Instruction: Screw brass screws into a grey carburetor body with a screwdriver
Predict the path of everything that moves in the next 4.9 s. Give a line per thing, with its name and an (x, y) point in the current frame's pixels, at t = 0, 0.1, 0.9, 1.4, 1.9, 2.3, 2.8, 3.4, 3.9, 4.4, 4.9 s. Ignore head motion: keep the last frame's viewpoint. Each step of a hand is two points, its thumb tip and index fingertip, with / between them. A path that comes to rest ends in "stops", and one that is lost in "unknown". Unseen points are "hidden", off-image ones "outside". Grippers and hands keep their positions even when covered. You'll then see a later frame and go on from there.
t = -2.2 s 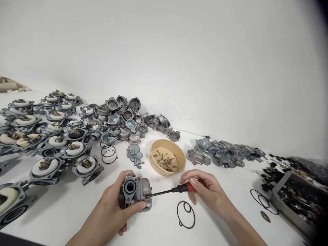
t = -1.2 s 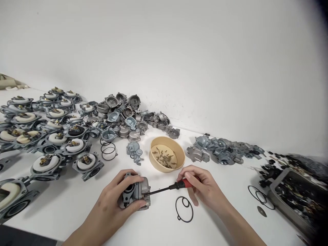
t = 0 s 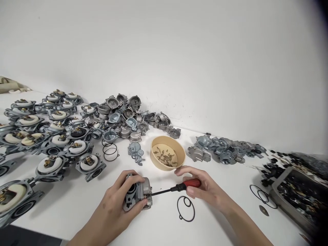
right hand: (186, 186)/(177, 179) (185, 177)/(177, 182) (184, 183)/(180, 185) (184, 189)/(180, 183) (184, 177)/(179, 179) (183, 186)/(180, 182) (181, 191)/(179, 187) (176, 191)/(172, 186) (175, 191)/(170, 191) (177, 190)/(171, 188) (179, 192)/(172, 194)

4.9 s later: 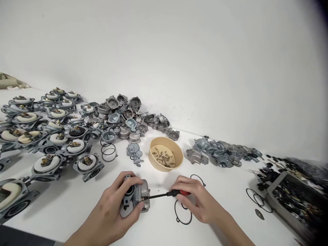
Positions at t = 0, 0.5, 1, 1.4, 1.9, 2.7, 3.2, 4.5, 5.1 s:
right hand: (177, 194)/(170, 196) (178, 191)/(172, 191) (177, 192)/(169, 191) (176, 189)/(173, 188) (176, 188)/(174, 188) (178, 188)/(175, 188) (179, 187)/(177, 188) (178, 190)/(176, 189) (179, 196)/(176, 194)

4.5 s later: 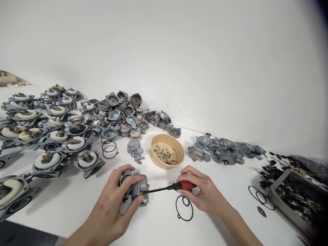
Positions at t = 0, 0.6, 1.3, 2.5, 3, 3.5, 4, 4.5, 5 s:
red and black screwdriver: (177, 187) (176, 190) (175, 190) (177, 193) stops
left hand: (136, 192)/(142, 180) (134, 192)/(142, 180) (134, 192)/(142, 181) (135, 192)/(143, 182) (136, 194)/(143, 182) (136, 194)/(143, 181) (133, 193)/(143, 196) stops
right hand: (179, 188)/(177, 186) (181, 193)/(177, 191) (180, 191)/(171, 191) (181, 195)/(179, 193) (181, 195)/(179, 192) (181, 195)/(178, 193) (179, 196)/(176, 193) stops

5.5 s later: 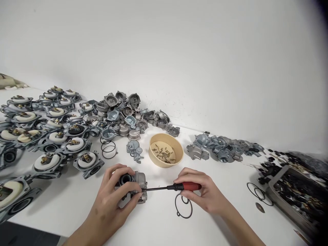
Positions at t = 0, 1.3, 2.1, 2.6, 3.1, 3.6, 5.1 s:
red and black screwdriver: (177, 187) (175, 181) stops
left hand: (133, 186)/(139, 193) (132, 187)/(137, 188) (135, 186)/(141, 186) (135, 187)/(140, 188) stops
right hand: (180, 190)/(173, 184) (186, 175)/(176, 170) (190, 180)/(181, 171) (186, 174)/(178, 172) (186, 178)/(180, 177) (187, 178)/(182, 175) (187, 173)/(179, 175)

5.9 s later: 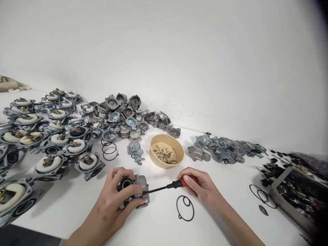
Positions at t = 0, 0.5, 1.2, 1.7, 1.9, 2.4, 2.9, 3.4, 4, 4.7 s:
red and black screwdriver: (176, 184) (177, 183) (177, 184) (179, 188) (177, 182) (177, 184) (178, 187) (176, 187) (176, 191) (175, 189)
left hand: (136, 190)/(141, 194) (136, 191)/(141, 194) (136, 191)/(141, 195) (137, 190)/(141, 195) (137, 190)/(141, 194) (137, 190)/(141, 195) (137, 191)/(141, 195) (134, 196)/(142, 199) (133, 194)/(141, 201) (134, 195)/(139, 192)
right hand: (183, 174)/(179, 181) (186, 179)/(181, 177) (187, 180)/(181, 176) (189, 175)/(182, 181) (188, 177)/(180, 177) (184, 173)/(178, 178) (183, 174)/(177, 180) (181, 183)/(176, 182) (184, 192)/(179, 190) (183, 179)/(176, 185)

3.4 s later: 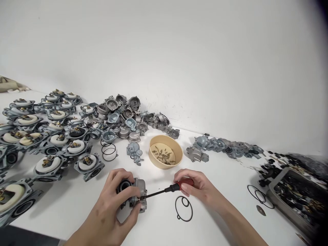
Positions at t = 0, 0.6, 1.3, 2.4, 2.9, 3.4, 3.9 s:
red and black screwdriver: (174, 188) (175, 192) (174, 189) (177, 184) (177, 181) (175, 181) (181, 177)
left hand: (133, 197)/(141, 199) (132, 194)/(140, 201) (133, 196)/(138, 193) (136, 197)/(138, 179) (136, 194)/(136, 175) (136, 189)/(137, 181) (124, 176)/(129, 179)
right hand: (179, 183)/(175, 182) (182, 192)/(178, 191) (182, 180)/(174, 185) (186, 186)/(183, 182) (185, 178)/(182, 179) (185, 173)/(181, 178) (190, 167)/(185, 174)

